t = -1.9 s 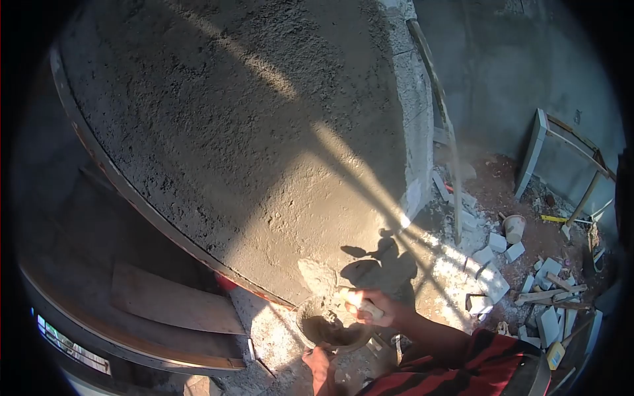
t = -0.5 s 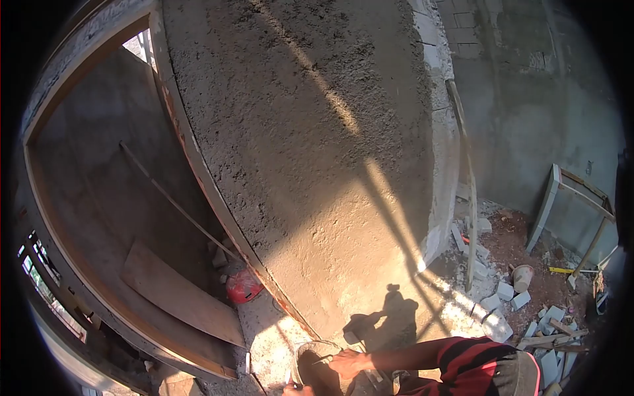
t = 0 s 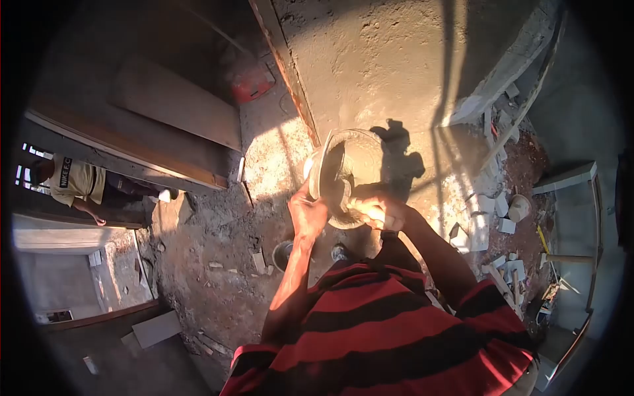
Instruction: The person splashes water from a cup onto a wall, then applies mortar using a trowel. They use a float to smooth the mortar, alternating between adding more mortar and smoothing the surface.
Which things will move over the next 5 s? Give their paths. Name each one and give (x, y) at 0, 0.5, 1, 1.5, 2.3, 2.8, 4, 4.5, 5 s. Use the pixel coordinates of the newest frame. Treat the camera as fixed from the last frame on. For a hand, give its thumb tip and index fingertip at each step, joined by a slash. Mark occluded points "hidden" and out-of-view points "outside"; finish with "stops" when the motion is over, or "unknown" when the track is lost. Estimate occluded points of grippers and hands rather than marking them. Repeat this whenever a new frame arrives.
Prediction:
mortar bucket: (347, 178) (337, 175) hidden hidden (270, 220) (300, 193) (299, 170) (285, 182) (273, 194)
pointed trowel with wooden handle: (351, 201) (374, 129) hidden hidden (291, 226) (310, 196) outside (336, 0) (268, 70)
left hand: (324, 196)/(322, 176) (315, 197)/(315, 190) unknown
right hand: (363, 202)/(357, 207) (399, 145)/(388, 148) unknown

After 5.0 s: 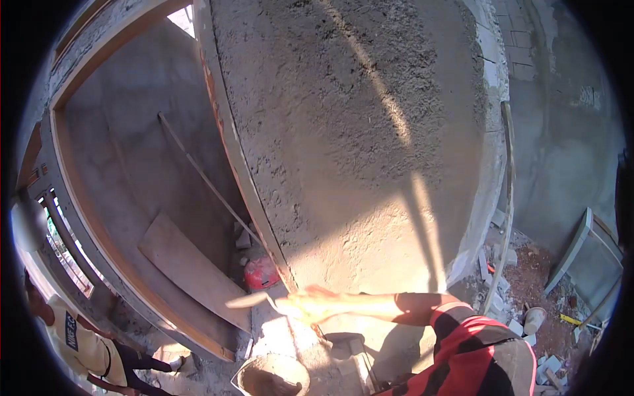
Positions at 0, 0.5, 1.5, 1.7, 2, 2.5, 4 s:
mortar bucket: (272, 378) (297, 388) (289, 367) (282, 380) (264, 388) outside (271, 376)
pointed trowel with wooden handle: (266, 300) (302, 383) (299, 363) (328, 278) (340, 196) (355, 53) (287, 376)
left hand: outside outside/(276, 386) (281, 390)/(274, 380) outside/(266, 388) unknown
right hand: (309, 339)/(300, 334) outside/(313, 389) (320, 368)/(312, 373) (346, 296)/(334, 294) unknown

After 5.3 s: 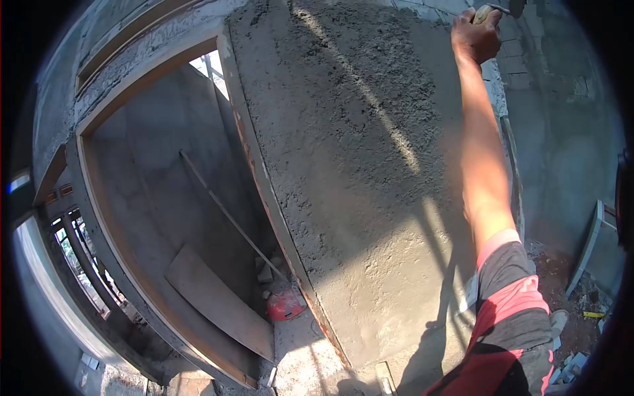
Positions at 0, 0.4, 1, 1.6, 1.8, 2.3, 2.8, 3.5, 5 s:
mortar bucket: hidden hidden (384, 373) (391, 342) (380, 343) (333, 353) (316, 359) (242, 384) (328, 374)
pointed trowel with wooden handle: hidden hidden (395, 382) (397, 335) (391, 348) (354, 364) (324, 359) (469, 131) (332, 373)

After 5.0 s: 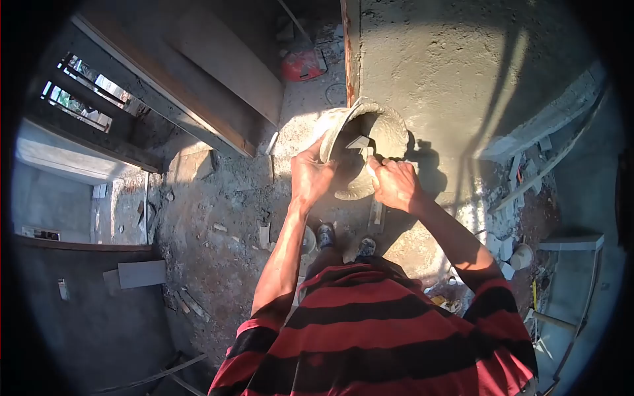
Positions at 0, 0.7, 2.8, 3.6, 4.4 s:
mortar bucket: (363, 148) (373, 139) hidden (300, 219) (325, 195)
pointed trowel with wooden handle: (365, 148) (393, 129) hidden (383, 246) (332, 196)
left hand: (330, 163)/(329, 135) (346, 149)/(347, 120) unknown
right hand: (381, 179)/(376, 163) (400, 152)/(399, 135) unknown

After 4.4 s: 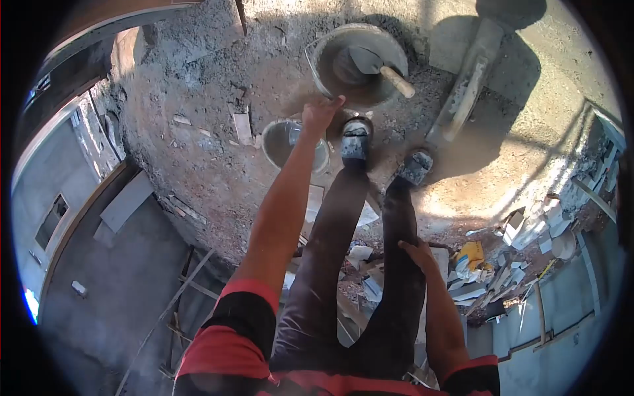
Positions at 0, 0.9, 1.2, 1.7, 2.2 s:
long wooden plastering float: (467, 86) (467, 86) (476, 150) (551, 336) hidden
left hand: (337, 102)/(331, 102) (317, 231)/(305, 218) (326, 234)/(313, 227) (415, 322)/(407, 303) unknown
right hand: (402, 245)/(411, 237) (452, 105)/(458, 109) (471, 173)/(474, 173) (525, 344)/(524, 339) unknown

